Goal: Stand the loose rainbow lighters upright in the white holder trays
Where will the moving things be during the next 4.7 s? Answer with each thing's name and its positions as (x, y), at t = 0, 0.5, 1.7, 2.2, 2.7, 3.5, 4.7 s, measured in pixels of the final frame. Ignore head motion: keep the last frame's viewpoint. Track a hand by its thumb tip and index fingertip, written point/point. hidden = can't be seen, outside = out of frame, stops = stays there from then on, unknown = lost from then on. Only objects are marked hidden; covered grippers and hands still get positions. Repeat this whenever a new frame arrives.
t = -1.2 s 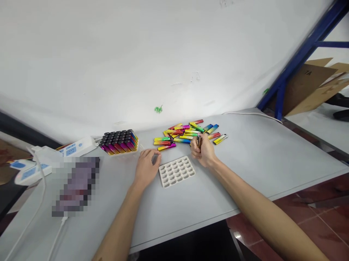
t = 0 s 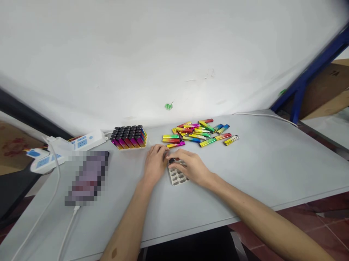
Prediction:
magenta and gold lighter: (176, 145) (176, 145) (198, 148) (205, 145) (205, 145) (180, 160) (178, 162)
red and gold lighter: (171, 141) (171, 141) (173, 149) (171, 147) (165, 145) (166, 146) (198, 143)
left hand: (166, 156)/(170, 153) (169, 152)/(171, 149) (173, 151)/(174, 148) (170, 149)/(171, 146) (166, 147)/(169, 142) (167, 148)/(170, 142) (165, 150)/(172, 146)
right hand: (169, 167)/(166, 161) (169, 166)/(164, 157) (193, 137)/(190, 143) (203, 134)/(206, 151) (203, 134)/(206, 152) (178, 159)/(180, 157) (196, 135)/(195, 136)

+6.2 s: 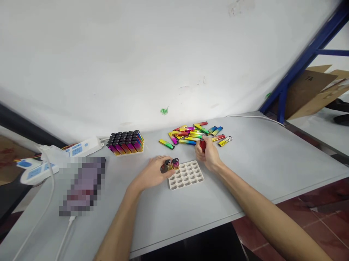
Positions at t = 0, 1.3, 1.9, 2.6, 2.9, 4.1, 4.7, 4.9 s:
white holder tray: (185, 175) (187, 174) (182, 177) (176, 177) stops
red and gold lighter: (203, 146) (184, 159) (174, 163) stops
blue and gold lighter: (188, 142) (188, 142) (190, 143) (206, 143) (205, 145) (186, 157) (183, 157) (183, 157)
left hand: (175, 170)/(173, 167) (185, 166)/(179, 167) (181, 168)/(176, 167) (181, 169)/(172, 166) (182, 168)/(172, 167) (180, 167)/(173, 167) (177, 164)/(167, 166) (176, 164)/(167, 166)
right hand: (201, 135)/(203, 151) (181, 163)/(184, 161) (194, 146)/(195, 142) (206, 132)/(206, 147) (204, 134)/(205, 149) (183, 157)/(186, 153) (201, 142)/(205, 143) (201, 147)/(206, 146)

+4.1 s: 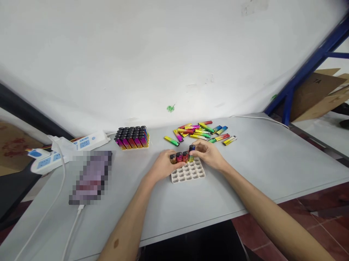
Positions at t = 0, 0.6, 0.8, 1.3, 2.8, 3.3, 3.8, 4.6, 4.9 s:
green and gold lighter: hidden (209, 144) (211, 144) hidden (194, 150) (202, 143) (212, 143) (197, 148) (195, 150)
right hand: (190, 153)/(192, 149) (206, 140)/(210, 141) (206, 145)/(211, 144) unknown

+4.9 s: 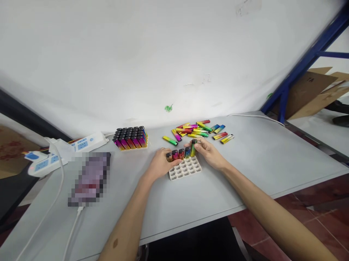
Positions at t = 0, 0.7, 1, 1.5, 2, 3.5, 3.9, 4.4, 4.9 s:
silver and gold lighter: (227, 138) (227, 138) (223, 139) (224, 140) (224, 141) hidden hidden (217, 137) (215, 139)
right hand: (195, 144)/(191, 144) (201, 144)/(196, 141) (217, 136)/(219, 135) (218, 141)/(219, 140) (218, 140)/(222, 139) (221, 140)/(223, 138) (219, 137)/(218, 138) (219, 130)/(216, 127) (218, 129)/(211, 144)

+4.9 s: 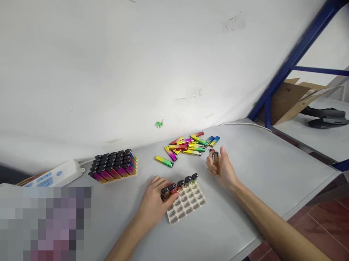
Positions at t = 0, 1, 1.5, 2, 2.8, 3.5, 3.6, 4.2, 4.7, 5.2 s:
silver and gold lighter: (215, 158) (207, 163) (206, 179) (169, 199) stops
red and gold lighter: (212, 152) (212, 152) (212, 152) (212, 152) (221, 154) (210, 163) (211, 163) (210, 164) (205, 168) (189, 195)
left hand: (177, 191)/(173, 192) (177, 194)/(174, 190) (180, 214)/(171, 193) (176, 203)/(167, 201) (176, 199)/(164, 202) (176, 198)/(163, 201) (176, 197)/(164, 202) (176, 199)/(165, 201) (176, 199)/(166, 200) (179, 204)/(168, 198)
right hand: (218, 146)/(212, 164) (205, 153)/(206, 171) (204, 180)/(205, 178) (172, 205)/(168, 197) (219, 160)/(220, 158) (208, 154)/(212, 169) (209, 153)/(212, 168) (208, 154)/(211, 171) (207, 160)/(200, 168) (195, 200)/(193, 191)

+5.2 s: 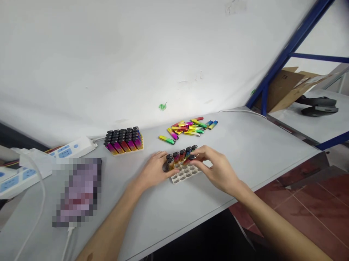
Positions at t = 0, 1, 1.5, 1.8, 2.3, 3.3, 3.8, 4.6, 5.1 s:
red and gold lighter: (189, 159) (176, 163) (175, 163) (177, 161) stops
right hand: (193, 161)/(192, 156) (180, 166)/(177, 162) (177, 165)/(173, 162) (185, 155)/(181, 152) (212, 126)/(210, 127) (210, 130)/(214, 125) (214, 122)/(209, 122) (215, 121)/(214, 136) (214, 122)/(213, 137)

